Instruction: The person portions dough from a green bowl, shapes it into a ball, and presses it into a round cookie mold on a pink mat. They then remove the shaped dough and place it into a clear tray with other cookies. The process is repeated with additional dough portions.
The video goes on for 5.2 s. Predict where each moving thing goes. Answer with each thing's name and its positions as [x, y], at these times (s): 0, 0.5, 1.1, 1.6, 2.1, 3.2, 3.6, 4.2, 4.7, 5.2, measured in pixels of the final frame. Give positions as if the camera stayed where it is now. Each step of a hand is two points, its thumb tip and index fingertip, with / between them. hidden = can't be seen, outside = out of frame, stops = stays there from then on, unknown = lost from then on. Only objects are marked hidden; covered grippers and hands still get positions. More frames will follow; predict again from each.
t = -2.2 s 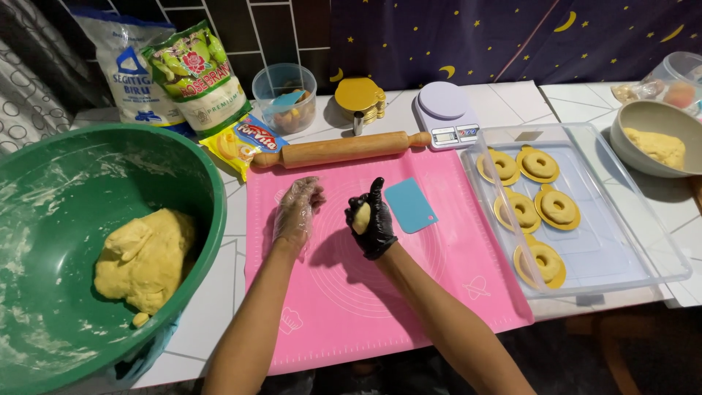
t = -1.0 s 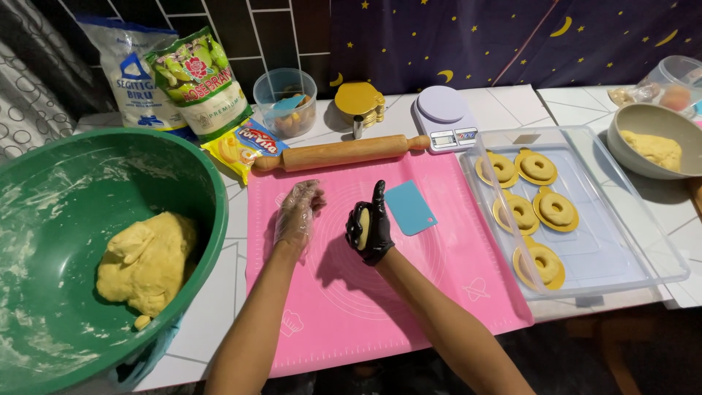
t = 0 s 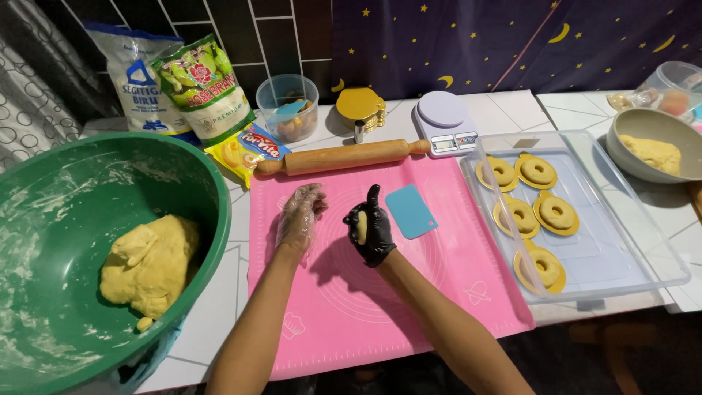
small dough piece: [361, 227] [343, 212] [360, 232] [337, 209] [364, 227] [361, 228] [358, 216] [350, 220] [363, 222] [352, 209]
right hand: [369, 193]/[357, 210] [358, 188]/[340, 197] [368, 196]/[355, 222] [340, 192]/[329, 198] [376, 197]/[362, 210] [362, 193]/[360, 219] [361, 188]/[346, 191] [360, 187]/[343, 209] [368, 188]/[355, 202] [355, 191]/[337, 198]

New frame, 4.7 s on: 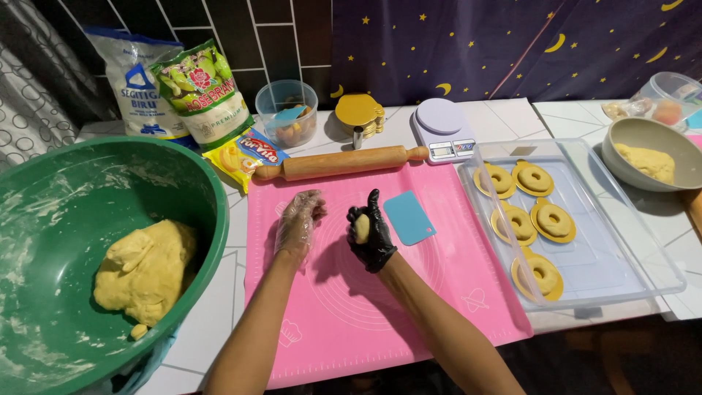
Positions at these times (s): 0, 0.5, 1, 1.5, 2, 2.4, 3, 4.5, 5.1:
small dough piece: [362, 228] [351, 216] [366, 230] [351, 227] [345, 227] [354, 223] [335, 224] [361, 218] [360, 220]
right hand: [367, 195]/[354, 208] [354, 198]/[335, 204] [375, 198]/[362, 224] [362, 192]/[338, 200] [364, 195]/[350, 222] [360, 193]/[343, 193] [345, 194]/[334, 209] [363, 196]/[351, 199] [366, 193]/[355, 199]

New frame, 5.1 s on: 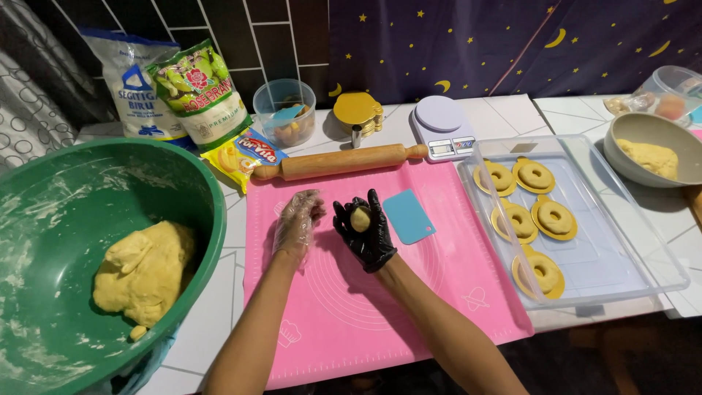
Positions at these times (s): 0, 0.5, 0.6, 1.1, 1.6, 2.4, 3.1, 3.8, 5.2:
round gold base disc: [354, 108] [354, 108] [354, 108] [354, 108] [354, 108] [354, 108] [354, 108] [349, 101] [348, 237]
left hand: [315, 199]/[315, 193] [316, 198]/[316, 193] [315, 199]/[316, 194] [316, 198]/[316, 194] [316, 199]/[316, 195] [316, 199]/[317, 194] [349, 122]/[339, 119] [345, 109]/[337, 110] [345, 254]/[326, 218]
right hand: [366, 192]/[355, 199] [365, 193]/[358, 197] [370, 196]/[366, 204] [364, 196]/[359, 204] [366, 195]/[357, 201] [358, 193]/[340, 192] [362, 203]/[354, 198] [372, 189]/[356, 190] [355, 246]/[354, 222]

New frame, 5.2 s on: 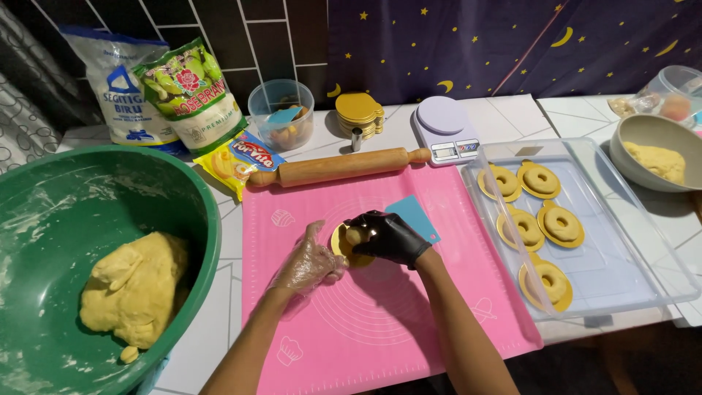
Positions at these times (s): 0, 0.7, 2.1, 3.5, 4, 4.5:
left hand: [344, 263]/[324, 225] [341, 273]/[331, 238] [288, 207]/[286, 205] [292, 210]/[288, 204] stops
right hand: [355, 254]/[353, 228] [349, 260]/[350, 230] [346, 284]/[345, 239] [356, 273]/[353, 245] [336, 283]/[335, 247] [327, 269]/[328, 234]

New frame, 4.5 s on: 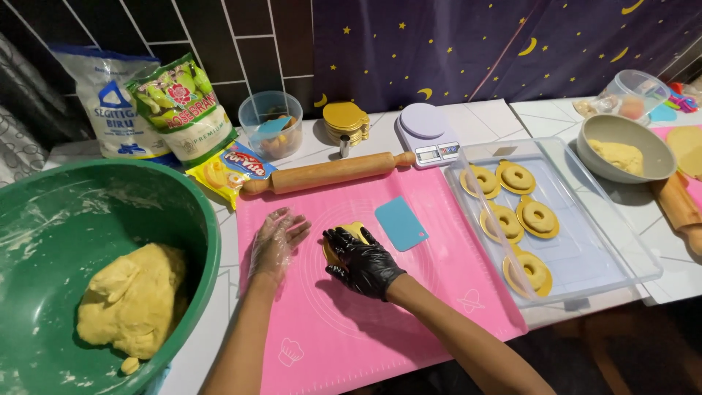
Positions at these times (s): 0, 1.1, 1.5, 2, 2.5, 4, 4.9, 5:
right hand: [323, 268]/[322, 235] [343, 277]/[347, 240] [345, 287]/[343, 241] [337, 286]/[336, 244] [327, 276]/[328, 241] [348, 285]/[342, 250] [333, 258]/[326, 240] [336, 252]/[328, 237]

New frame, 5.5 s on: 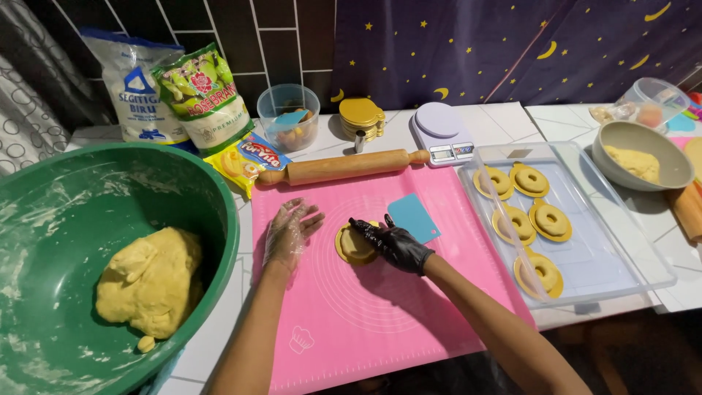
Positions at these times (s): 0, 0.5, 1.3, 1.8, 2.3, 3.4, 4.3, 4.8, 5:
right hand: [365, 247]/[355, 238] [354, 265]/[347, 244] [370, 275]/[361, 255] [365, 259]/[361, 239] [347, 267]/[340, 246] [357, 276]/[358, 254] [384, 170]/[386, 189] [347, 140]/[369, 133] [351, 141]/[365, 134]

